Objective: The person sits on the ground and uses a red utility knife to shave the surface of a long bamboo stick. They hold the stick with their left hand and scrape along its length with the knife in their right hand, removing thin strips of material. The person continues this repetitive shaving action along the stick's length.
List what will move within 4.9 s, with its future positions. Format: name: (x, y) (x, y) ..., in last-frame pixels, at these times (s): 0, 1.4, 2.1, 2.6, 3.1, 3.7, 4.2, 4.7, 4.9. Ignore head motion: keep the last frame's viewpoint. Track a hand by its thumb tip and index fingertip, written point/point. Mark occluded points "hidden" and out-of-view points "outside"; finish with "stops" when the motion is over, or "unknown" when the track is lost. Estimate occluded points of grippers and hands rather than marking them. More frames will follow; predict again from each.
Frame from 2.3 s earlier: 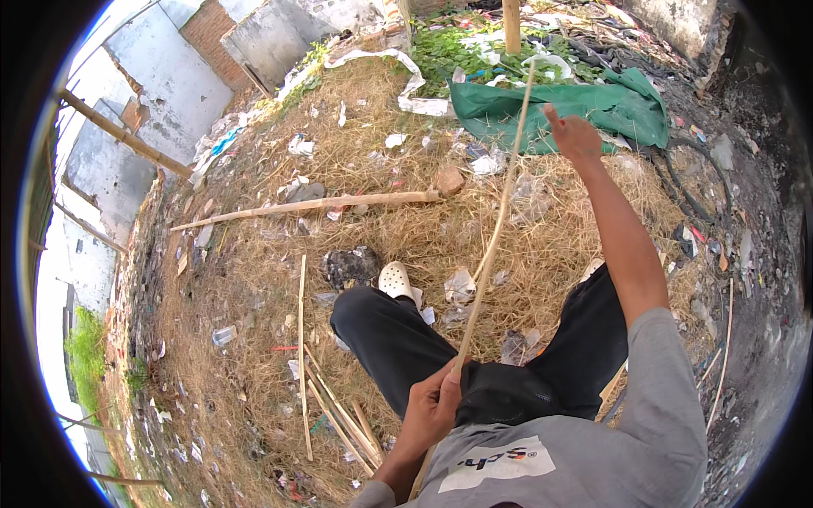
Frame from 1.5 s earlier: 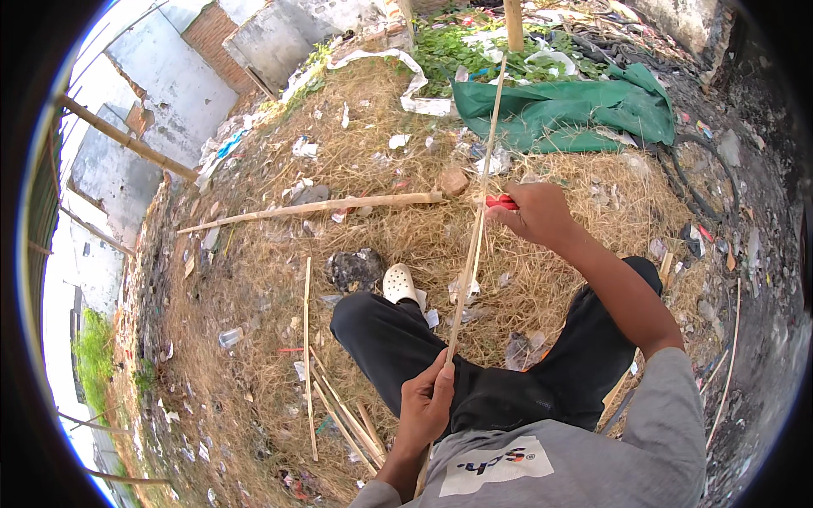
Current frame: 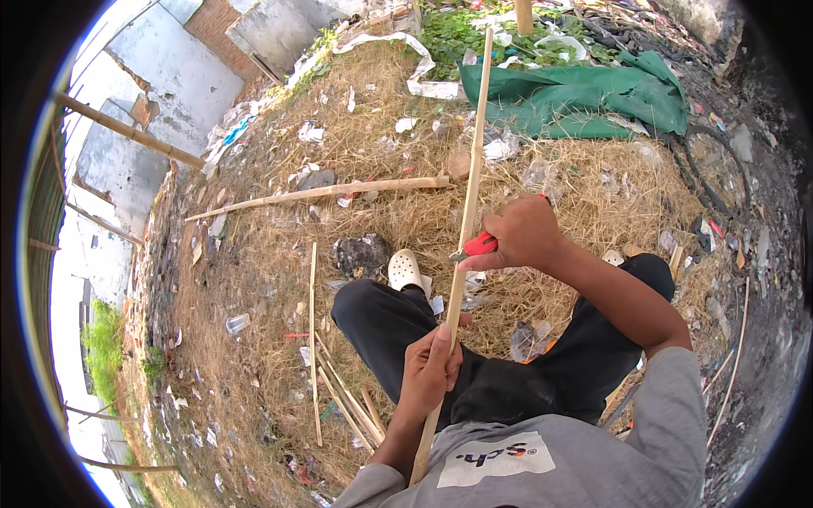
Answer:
long bamboo stick: (462, 251) (462, 258) (475, 263) (450, 265) (457, 264) (482, 271) (449, 265) (456, 258) (464, 265)
red utility knife: (484, 244) (484, 243) (511, 168) (479, 268) (481, 244) (538, 139) (483, 262) (482, 254) (499, 198)
left hand: (443, 327)/(467, 318) (445, 338)/(461, 327) (451, 353)/(469, 342) (431, 339)/(445, 326) (444, 343)/(451, 326) (459, 380)/(473, 366) (429, 335)/(460, 339) (441, 327)/(466, 335) (448, 338)/(468, 347)
right hand: (466, 267)/(508, 235) (468, 273)/(512, 240) (495, 172)/(536, 169) (462, 284)/(507, 261) (462, 266)/(507, 243) (537, 134)/(566, 152) (466, 279)/(511, 261) (465, 281)/(508, 245) (476, 226)/(517, 207)

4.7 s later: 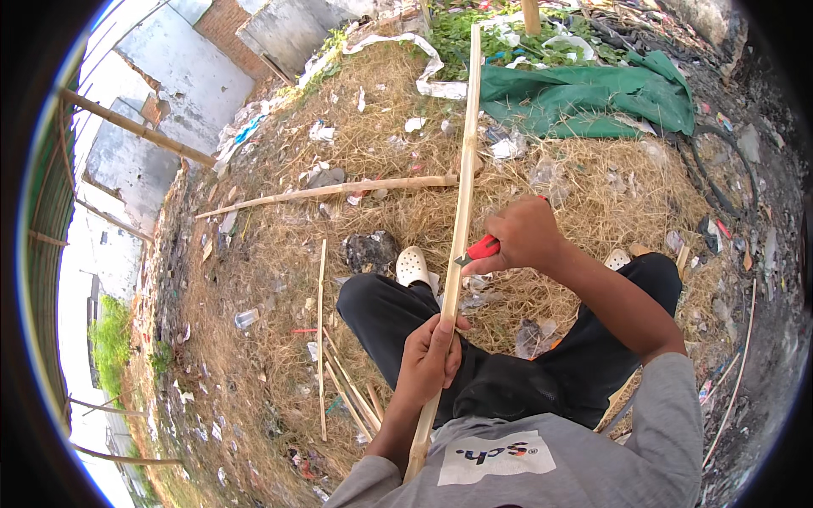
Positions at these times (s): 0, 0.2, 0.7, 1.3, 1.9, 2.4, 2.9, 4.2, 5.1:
long bamboo stick: (459, 250) (467, 257) (468, 266) (443, 246) (452, 246) (446, 254) (474, 265) (428, 262) (470, 243)
red utility knife: (485, 248) (503, 194) (600, 106) (474, 284) (476, 267) (478, 227) (516, 164) (508, 203) (506, 219)
left hand: (444, 317)/(468, 326) (450, 327)/(470, 338) (441, 372)/(462, 385) (419, 316)/(444, 335) (433, 311)/(454, 330) (436, 320)/(454, 340) (455, 349)/(469, 370) (425, 328)/(442, 338) (469, 319)/(480, 312)
right hand: (468, 273)/(511, 239) (480, 221)/(521, 203) (574, 89)/(593, 128) (457, 309)/(495, 277) (460, 299)/(501, 257) (467, 228)/(509, 214) (516, 150)/(550, 158) (487, 201)/(518, 219) (478, 215)/(486, 229)

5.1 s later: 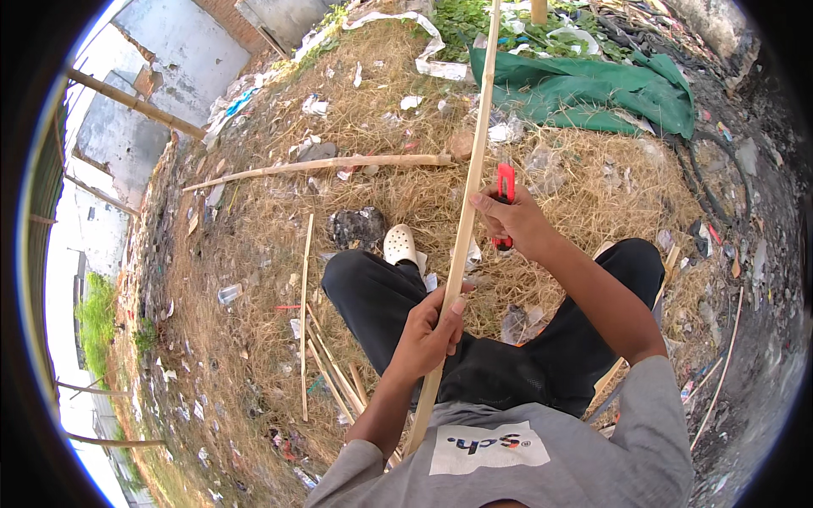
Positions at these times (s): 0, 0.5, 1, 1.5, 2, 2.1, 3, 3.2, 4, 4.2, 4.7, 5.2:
long bamboo stick: (466, 222) (449, 229) (467, 222) (456, 229) (461, 237) (455, 226) (464, 204) (472, 210) (481, 222) (484, 219) (479, 223) (452, 207)
red utility knife: (504, 201) (484, 215) (485, 229) (470, 270) (492, 208) (471, 243) (504, 247) (489, 252) (505, 177) (518, 156) (528, 189) (467, 264)
left hand: (462, 301)/(472, 294) (445, 317)/(450, 318) (456, 317)/(455, 318) (449, 321)/(443, 311) (443, 346)/(447, 341) (439, 344)/(444, 339) (450, 329)/(461, 326) (460, 315)/(475, 312) (461, 342)/(479, 344) (454, 355)/(471, 357) (442, 347)/(463, 347) (442, 305)/(463, 306)
right hand: (476, 194)/(483, 209) (462, 228)/(495, 224) (458, 263)/(504, 246) (451, 299)/(497, 266) (465, 234)/(508, 220) (455, 257)/(498, 235) (486, 261)/(527, 242) (471, 284)/(513, 256) (485, 188)/(526, 177) (497, 166)/(535, 160) (502, 199)/(536, 198) (449, 287)/(496, 256)

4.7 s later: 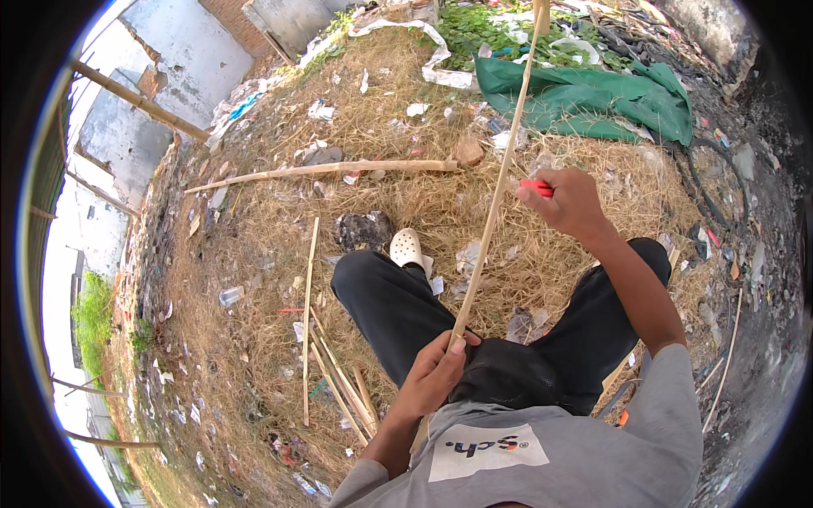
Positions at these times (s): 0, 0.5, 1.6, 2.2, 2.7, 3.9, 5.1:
long bamboo stick: (493, 218) (467, 203) (497, 220) (492, 224) (493, 223) (477, 221) (507, 128)
red utility knife: (537, 188) (480, 259) (518, 201) (517, 180) (530, 165) (507, 182) (517, 62)
left hand: (458, 340)/(478, 340) (458, 297)/(478, 299) (477, 320)/(487, 316) (472, 345)/(481, 342) (446, 368)/(461, 362) (455, 334)/(456, 325) (411, 241)/(388, 199)
right hand: (515, 196)/(544, 197) (464, 281)/(508, 252) (490, 230)/(530, 216) (496, 197)/(535, 190) (510, 171)/(542, 181) (482, 212)/(523, 197) (480, 74)/(510, 102)

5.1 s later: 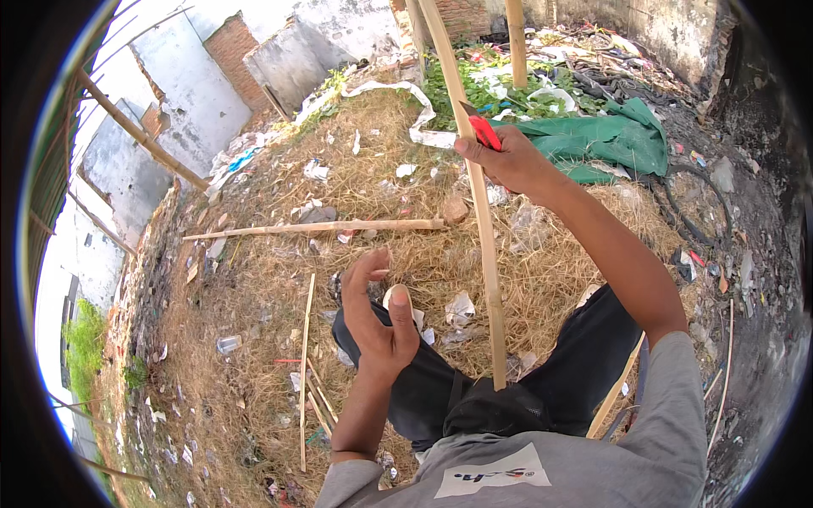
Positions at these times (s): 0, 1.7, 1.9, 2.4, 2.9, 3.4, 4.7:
long bamboo stick: (478, 190) (466, 259) (475, 256) (471, 261) (461, 268) (465, 271) (480, 286)
red utility knife: (484, 132) (486, 259) (500, 215) (516, 215) (481, 273) (491, 224) (521, 205)
left hand: (400, 288)/(380, 254) (449, 315)/(452, 353) (455, 327)/(456, 365) (452, 338)/(458, 370) (447, 325)/(450, 358) (448, 336)/(451, 370) (455, 362)/(455, 396)
right hand: (454, 146)/(480, 168) (472, 278)/(507, 253) (484, 232)/(519, 220) (498, 228)/(531, 223) (466, 286)/(503, 268) (474, 241)/(509, 226) (509, 178)/(530, 213)

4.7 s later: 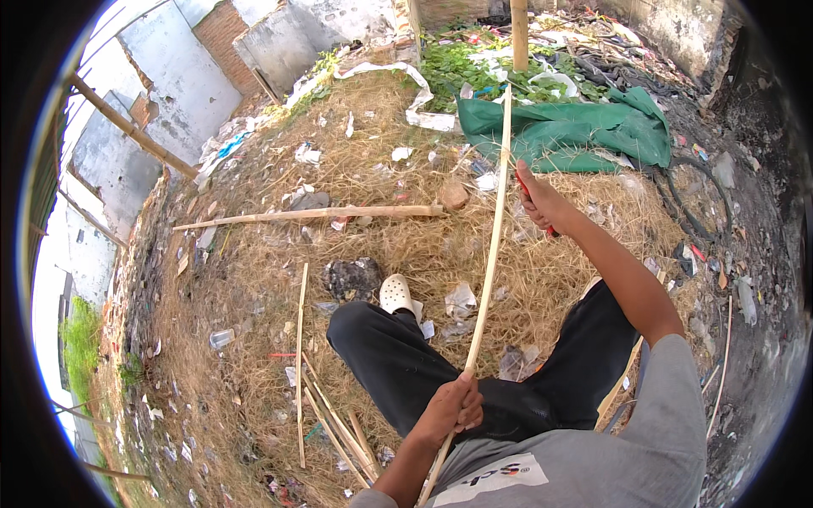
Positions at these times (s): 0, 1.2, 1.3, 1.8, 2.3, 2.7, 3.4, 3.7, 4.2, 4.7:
long bamboo stick: (488, 286) (472, 297) (468, 298) (471, 297) (473, 294) (473, 293) (513, 296) (477, 285) (477, 287) (478, 293)
red utility knife: (528, 197) (515, 259) (501, 291) (487, 307) (490, 288) (496, 258) (572, 170) (625, 205) (493, 300) (496, 279)
left hand: (462, 369)/(463, 404) (463, 360)/(478, 370) (461, 355)/(477, 357) (465, 359)/(461, 340) (468, 357)/(468, 342) (467, 364)/(466, 350) (483, 385)/(488, 373) (458, 371)/(465, 361) (457, 355)/(478, 344) (460, 365)/(482, 356)
right hand: (517, 168)/(538, 205) (500, 272)/(529, 266) (487, 308)/(519, 290) (476, 313)/(515, 294) (475, 307)/(513, 289) (487, 269)/(524, 252) (561, 172)/(586, 174) (616, 196)/(630, 216) (476, 324)/(514, 302) (481, 301)/(524, 269)

